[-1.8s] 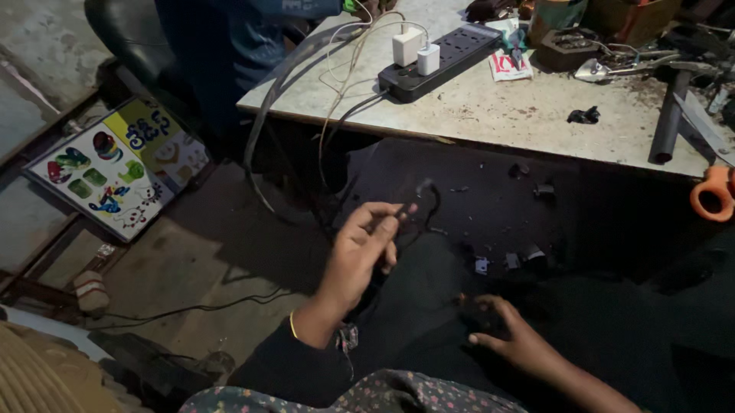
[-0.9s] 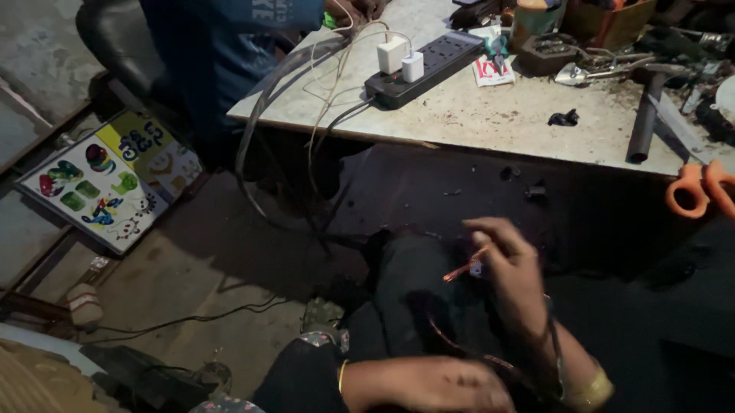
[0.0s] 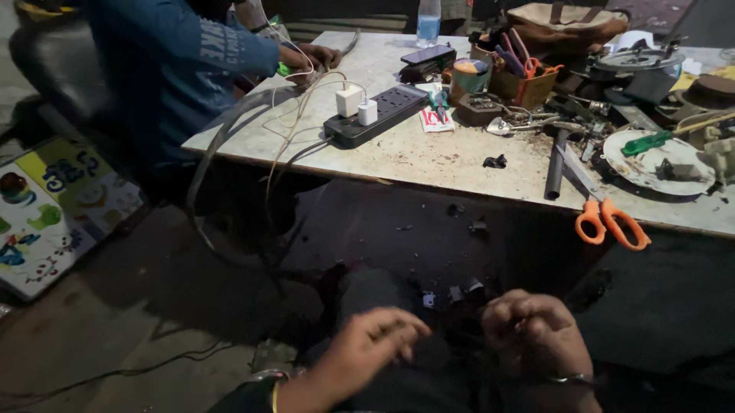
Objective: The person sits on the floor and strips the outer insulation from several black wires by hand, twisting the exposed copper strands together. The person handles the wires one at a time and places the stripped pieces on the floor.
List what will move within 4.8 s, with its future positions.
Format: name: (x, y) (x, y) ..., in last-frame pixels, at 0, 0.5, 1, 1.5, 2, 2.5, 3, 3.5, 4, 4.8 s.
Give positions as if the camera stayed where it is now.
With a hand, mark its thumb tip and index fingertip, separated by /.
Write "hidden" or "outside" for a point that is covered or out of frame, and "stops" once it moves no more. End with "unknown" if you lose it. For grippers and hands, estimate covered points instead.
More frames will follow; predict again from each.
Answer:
black wire with exposed copper strands: (465, 338) (414, 329) (435, 331) (453, 337) (471, 363) (437, 340) (327, 226) (380, 281) (393, 308) (376, 290)
left hand: (409, 326)/(422, 324) (388, 319)/(389, 307) (414, 334)/(418, 323) (425, 351)/(435, 343) outside/(477, 382) (408, 357)/(412, 323) (307, 240)/(317, 248) (363, 280)/(373, 276) (386, 303)/(391, 296) (367, 281)/(374, 282)
right hand: (531, 318)/(519, 302) (434, 347)/(431, 338) (456, 348)/(451, 339) (474, 326)/(462, 303) (501, 301)/(508, 265) (446, 279)/(443, 250) (401, 334)/(386, 334) (433, 300)/(434, 253) (398, 337)/(385, 314) (401, 335)/(393, 326)

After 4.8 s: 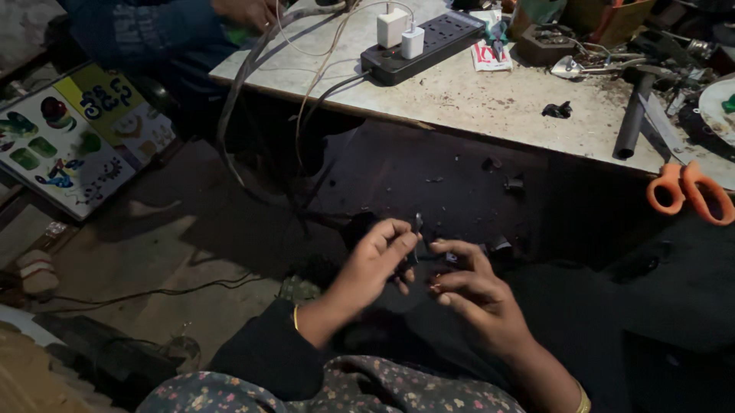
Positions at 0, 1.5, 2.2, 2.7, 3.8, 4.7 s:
black wire with exposed copper strands: (418, 247) (462, 272) (434, 258) (435, 256) (453, 268) (443, 280)
left hand: (409, 237)/(417, 237) (445, 287)/(448, 267) (426, 268)/(431, 262) (418, 258)/(434, 253) (446, 287)/(451, 261) (430, 274)/(442, 274)
right hand: (441, 298)/(434, 288) (464, 280)/(458, 275) (439, 287)/(443, 269) (459, 289)/(445, 258) (468, 272)/(468, 257) (460, 292)/(459, 274)

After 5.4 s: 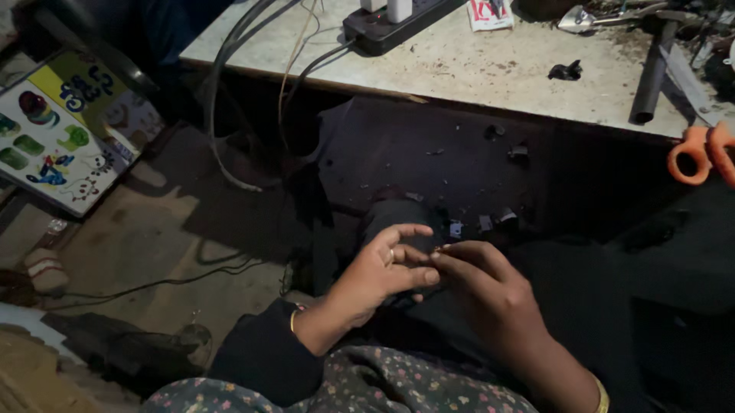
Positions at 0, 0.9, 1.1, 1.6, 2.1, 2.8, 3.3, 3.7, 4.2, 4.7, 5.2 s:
black wire with exposed copper strands: (434, 259) (438, 241) (459, 254) (449, 247) (429, 247) (428, 267) (436, 291) (443, 297) (446, 273) (430, 250) (424, 285)
left hand: (426, 272)/(427, 245) (417, 261)/(438, 237) (433, 285)/(451, 258) (415, 255)/(424, 241) (401, 243)/(407, 228) (414, 255)/(413, 237) (421, 287)/(434, 279) (428, 301)/(445, 271) (433, 283)/(447, 254) (423, 254)/(416, 243) (415, 283)/(423, 270)
right hand: (445, 279)/(435, 251) (463, 272)/(457, 255) (467, 274)/(462, 258) (469, 271)/(463, 258) (456, 290)/(462, 242) (436, 301)/(433, 267) (456, 274)/(459, 265) (457, 269)/(462, 266) (451, 287)/(456, 266) (433, 290)/(442, 256) (444, 280)/(440, 261)

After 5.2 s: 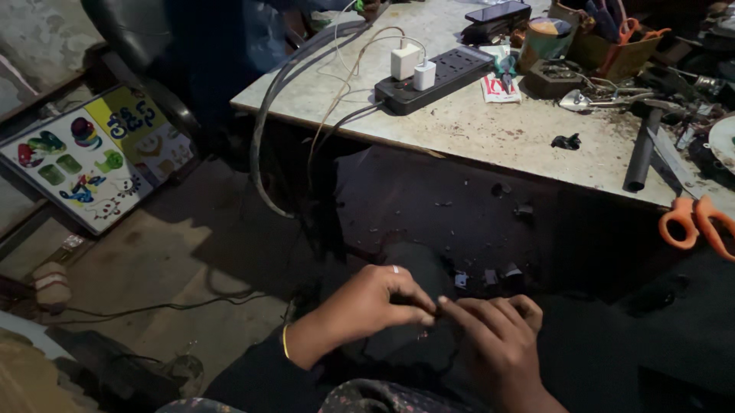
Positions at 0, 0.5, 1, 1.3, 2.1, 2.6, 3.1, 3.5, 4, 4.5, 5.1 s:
black wire with exposed copper strands: (434, 321) (458, 312) (453, 311) (453, 319) (443, 289) (461, 293) (451, 300) (461, 300) hidden hidden (449, 273)
left hand: (425, 318)/(433, 307) (445, 319)/(457, 294) (449, 317)/(438, 303) (463, 335)/(451, 307) (440, 293)/(438, 285) (449, 311)/(452, 284) (440, 301)/(447, 285) (446, 305)/(459, 293) (389, 244)/(437, 216) (456, 321)/(471, 257) (432, 238)/(451, 215)
right hand: (452, 318)/(450, 299) (458, 319)/(463, 291) (448, 332)/(452, 293) (458, 323)/(461, 306) (461, 332)/(451, 285) (469, 310)/(471, 298) (460, 324)/(452, 300) (471, 315)/(466, 298) (434, 337)/(419, 312) (486, 308)/(473, 262) (480, 305)/(472, 282)

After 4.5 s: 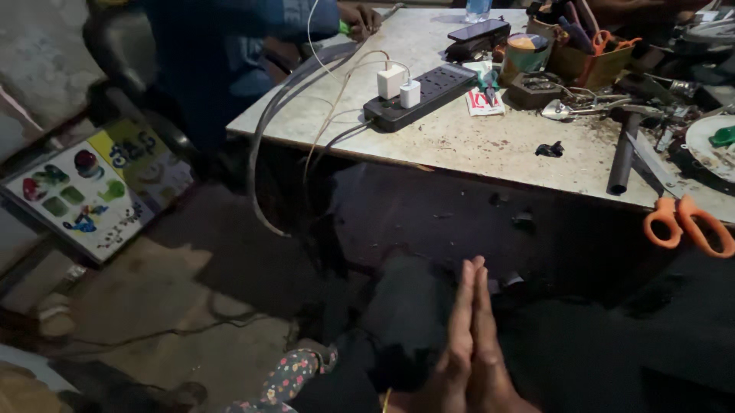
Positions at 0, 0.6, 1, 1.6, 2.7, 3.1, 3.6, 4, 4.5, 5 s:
black wire with exposed copper strands: hidden (437, 288) (462, 305) (470, 345) (434, 269) (451, 308) (437, 302) (457, 306) (456, 307) (447, 302)
left hand: (442, 333)/(456, 270) (416, 254)/(436, 231) (448, 314)/(445, 300) (446, 338)/(456, 361) (423, 277)/(432, 275) (439, 319)/(438, 305) (419, 307)/(419, 280) (431, 322)/(431, 319) (430, 319)/(425, 327) (416, 305)/(409, 293)
right hand: (474, 320)/(460, 276) (469, 318)/(459, 295) (501, 299)/(498, 284) (493, 310)/(488, 295) (482, 303)/(466, 292) (471, 316)/(472, 281) (462, 321)/(452, 308) (484, 303)/(477, 288) (473, 319)/(465, 297) (478, 315)/(475, 307)

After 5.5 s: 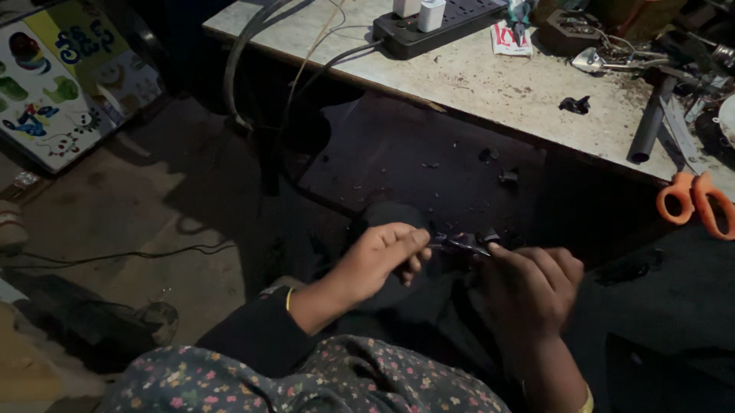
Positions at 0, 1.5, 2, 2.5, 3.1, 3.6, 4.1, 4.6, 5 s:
black wire with exposed copper strands: (457, 243) (456, 321) (454, 312) (453, 304) (503, 316) (506, 330) (520, 325) (550, 288) (510, 359)
left hand: (417, 234)/(422, 256) (424, 297)/(437, 278) unknown
right hand: (488, 255)/(494, 251) (504, 311)/(521, 318) (540, 351)/(530, 352) (539, 346)/(534, 313) (544, 352)/(552, 313) (576, 340)/(564, 328) (585, 328)/(590, 326) (639, 301)/(649, 282) (633, 393)/(635, 383)

